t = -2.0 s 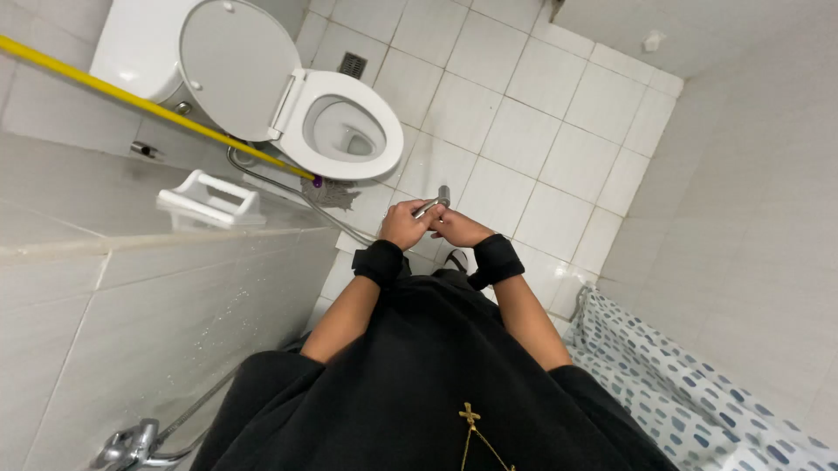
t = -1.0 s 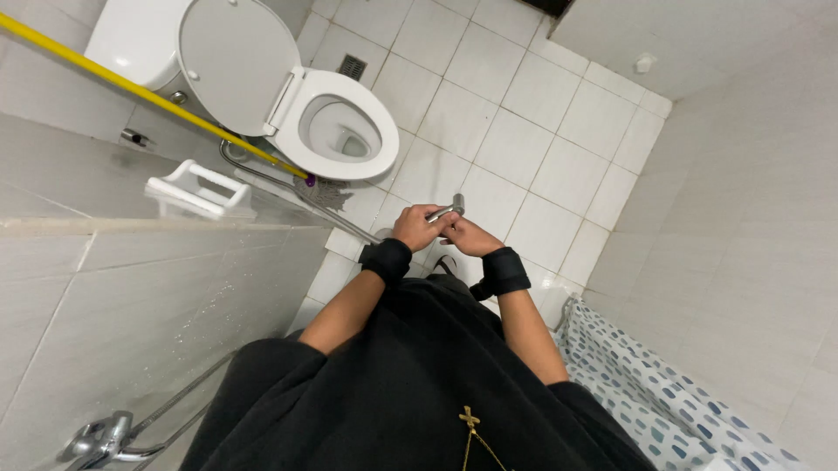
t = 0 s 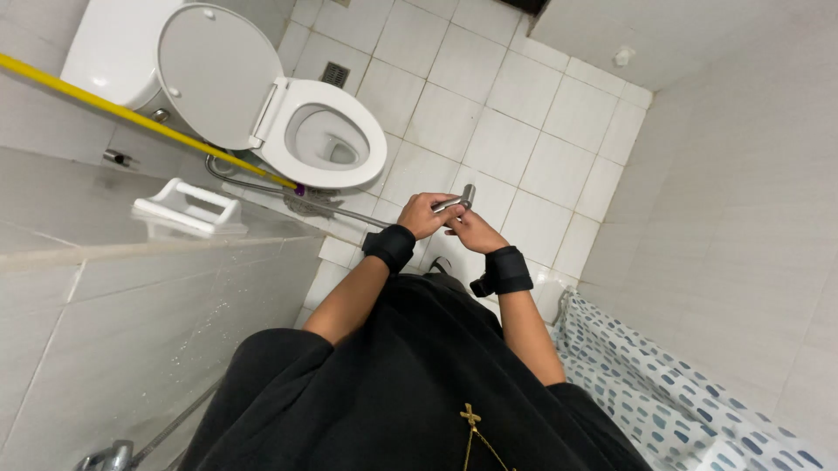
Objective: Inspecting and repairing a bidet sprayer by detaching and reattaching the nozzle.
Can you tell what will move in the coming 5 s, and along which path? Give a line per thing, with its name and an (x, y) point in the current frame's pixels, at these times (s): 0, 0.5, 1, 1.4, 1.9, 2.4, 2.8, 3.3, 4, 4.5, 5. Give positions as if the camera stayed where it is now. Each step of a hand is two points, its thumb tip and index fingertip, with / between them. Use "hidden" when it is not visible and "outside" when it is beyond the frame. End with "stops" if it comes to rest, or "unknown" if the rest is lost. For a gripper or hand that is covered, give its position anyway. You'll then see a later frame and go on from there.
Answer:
chrome bidet sprayer with hose: (458, 200) (464, 199) (462, 198) (452, 193) (462, 202) (444, 188) (438, 186) (451, 190) (459, 190) (449, 185) (434, 182)
left hand: (464, 210)/(458, 202) (467, 209)/(463, 200) (466, 208)/(461, 197) (459, 205)/(451, 194) (467, 214)/(460, 205) (451, 199)/(441, 190) (446, 197)/(438, 189) (455, 201)/(449, 191) (463, 201)/(457, 191) (454, 196)/(447, 188) (440, 194)/(432, 187)
right hand: (445, 214)/(438, 210) (450, 213)/(443, 205) (450, 211)/(442, 208) (444, 207)/(437, 188) (452, 213)/(446, 195) (437, 201)/(428, 181) (431, 198)/(422, 179) (442, 201)/(435, 182) (449, 205)/(446, 181) (442, 197)/(437, 176) (425, 196)/(421, 177)

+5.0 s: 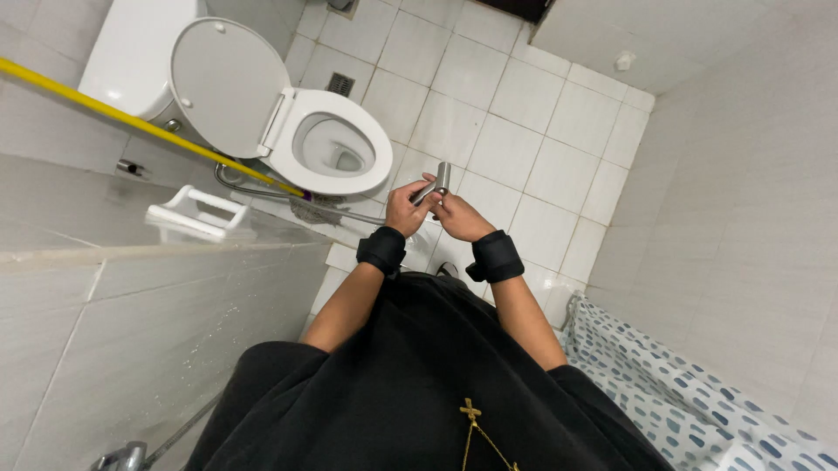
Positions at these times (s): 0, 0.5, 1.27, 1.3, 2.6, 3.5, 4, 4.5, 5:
chrome bidet sprayer with hose: (436, 184) (431, 183) (450, 185) (451, 185) (434, 178) (448, 181) (456, 184) (447, 180) (427, 178)
left hand: (442, 195)/(434, 189) (436, 193)/(428, 188) (454, 195)/(447, 188) (455, 195)/(448, 188) (438, 187)/(432, 182) (453, 191)/(448, 186) (460, 193)/(455, 188) (449, 189)/(444, 183) (430, 186)/(428, 183)
right hand: (428, 198)/(423, 179) (423, 197)/(417, 187) (440, 201)/(437, 176) (441, 202)/(438, 176) (425, 193)/(418, 183) (439, 198)/(434, 180) (448, 194)/(446, 174) (435, 195)/(433, 178) (419, 194)/(415, 170)

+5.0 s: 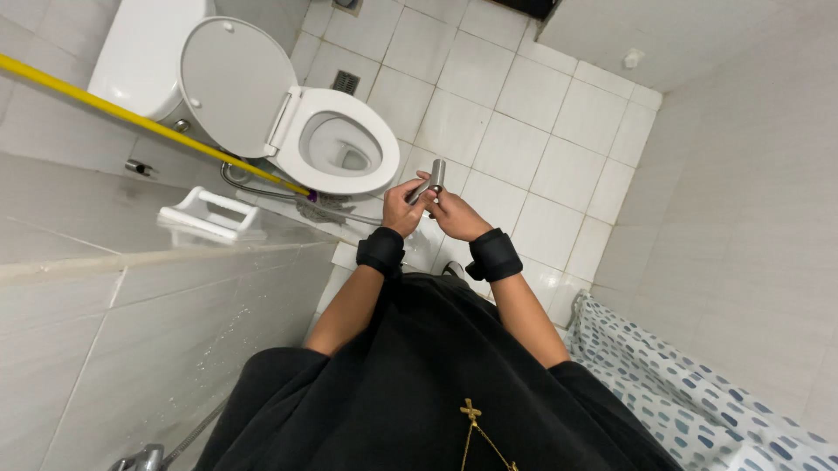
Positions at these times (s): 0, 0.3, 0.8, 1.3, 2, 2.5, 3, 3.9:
chrome bidet sprayer with hose: (432, 182) (438, 182) (459, 185) (460, 182) (447, 178) (450, 178) stops
left hand: (435, 190)/(433, 187) (441, 192)/(437, 189) (463, 195)/(459, 190) (463, 190)/(457, 187) (452, 187)/(446, 187) (455, 187)/(448, 186) (466, 189)/(460, 185) (462, 186)/(457, 181)
right hand: (424, 199)/(420, 174) (427, 199)/(422, 185) (448, 200)/(445, 181) (450, 196)/(446, 178) (438, 195)/(433, 173) (445, 188)/(438, 169) (453, 191)/(448, 172) (451, 195)/(446, 168)

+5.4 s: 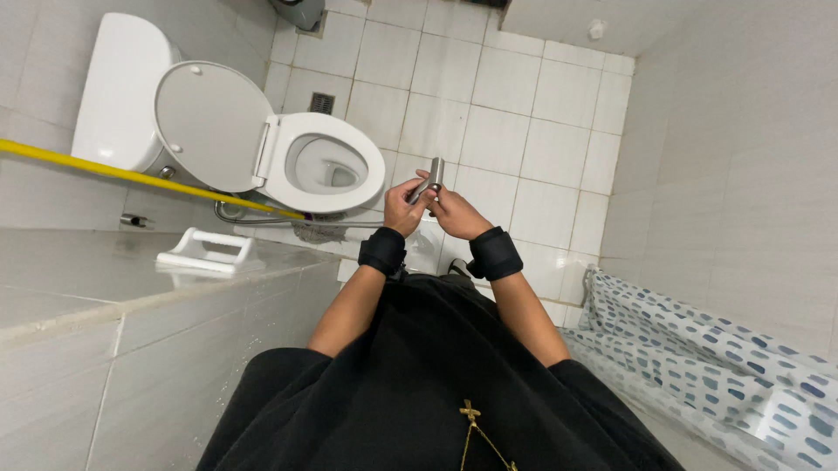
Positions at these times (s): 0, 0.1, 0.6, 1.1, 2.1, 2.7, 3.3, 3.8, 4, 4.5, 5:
chrome bidet sprayer with hose: (431, 181) (426, 181) (406, 190) (437, 194) (454, 195) (453, 193) (446, 192) (435, 192) (438, 191) (462, 196) (453, 194)
left hand: (436, 190)/(432, 187) (432, 190)/(427, 188) (412, 197)/(407, 197) (442, 202)/(436, 200) (459, 203)/(453, 201) (458, 201)/(453, 198) (450, 201)/(447, 197) (441, 198)/(434, 192) (444, 200)/(437, 192) (466, 206)/(462, 198) (459, 203)/(453, 194)
right hand: (424, 198)/(420, 171) (419, 199)/(414, 172) (402, 208)/(395, 183) (430, 211)/(426, 186) (444, 209)/(444, 191) (445, 208)/(444, 188) (440, 209)/(436, 189) (428, 209)/(423, 201) (430, 208)/(425, 205) (451, 211)/(446, 210) (444, 208)/(440, 207)

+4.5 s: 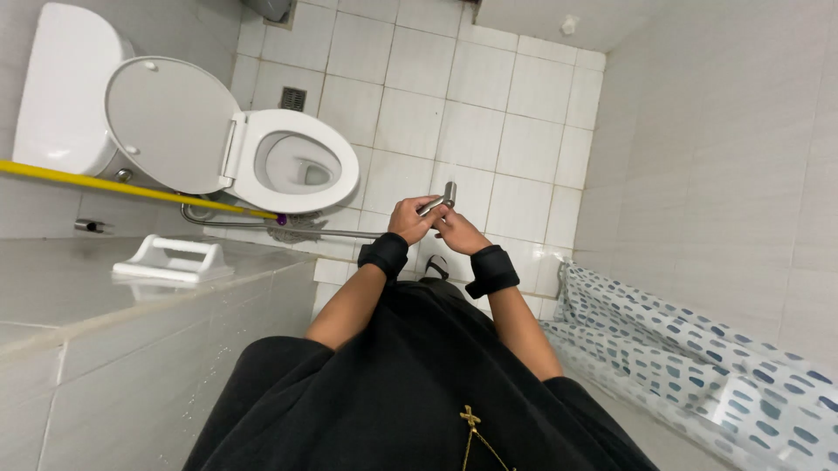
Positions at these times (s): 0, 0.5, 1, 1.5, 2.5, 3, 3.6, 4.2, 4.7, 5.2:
chrome bidet sprayer with hose: (443, 199) (434, 197) (430, 197) (435, 198) (456, 208) (458, 214) (456, 213) (463, 211) (416, 196) (350, 212)
left hand: (447, 209)/(443, 200) (440, 207)/(433, 197) (437, 207)/(431, 197) (440, 210)/(435, 200) (454, 216)/(455, 217) (456, 224)/(457, 222) (455, 220)/(456, 220) (459, 218)/(459, 220) (418, 204)/(415, 205) (352, 217)/(349, 211)
right hand: (432, 215)/(428, 213) (425, 212)/(421, 210) (423, 213)/(417, 212) (426, 216)/(421, 215) (441, 219)/(447, 202) (441, 224)/(446, 218) (440, 224)/(446, 206) (445, 220)/(452, 203) (407, 217)/(409, 191) (357, 216)/(347, 216)

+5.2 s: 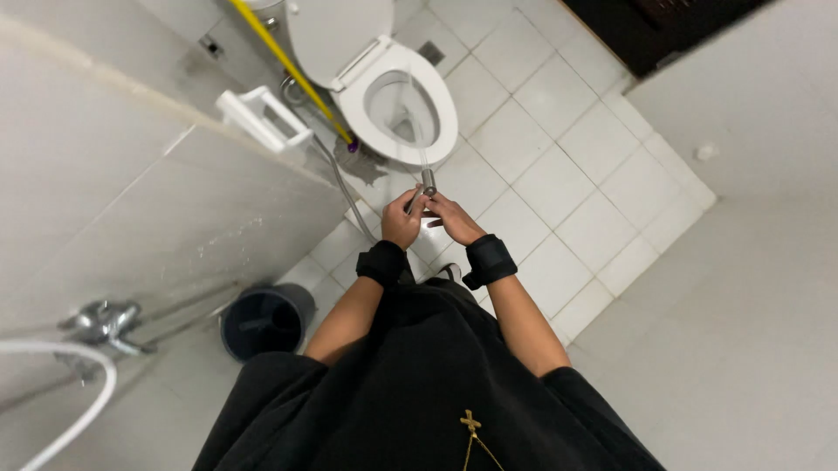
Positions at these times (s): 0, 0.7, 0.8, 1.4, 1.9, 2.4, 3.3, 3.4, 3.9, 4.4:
chrome bidet sprayer with hose: (424, 190) (387, 142) (389, 127) (388, 125) (396, 131) (402, 138) (409, 142) (408, 140) (406, 127) (409, 104)
left hand: (424, 196)/(423, 188) (384, 155)/(393, 146) (385, 140)/(395, 132) (390, 141)/(397, 124) (397, 150)/(403, 136) (403, 156)/(409, 143) (411, 158)/(415, 139) (409, 157)/(416, 139) (401, 144)/(412, 133) (403, 121)/(417, 120)
right hand: (428, 198)/(418, 190) (382, 160)/(375, 127) (382, 146)/(376, 113) (385, 145)/(377, 113) (390, 154)/(383, 121) (394, 158)/(387, 130) (408, 164)/(399, 126) (407, 162)/(399, 130) (402, 150)/(390, 122) (404, 129)/(395, 99)

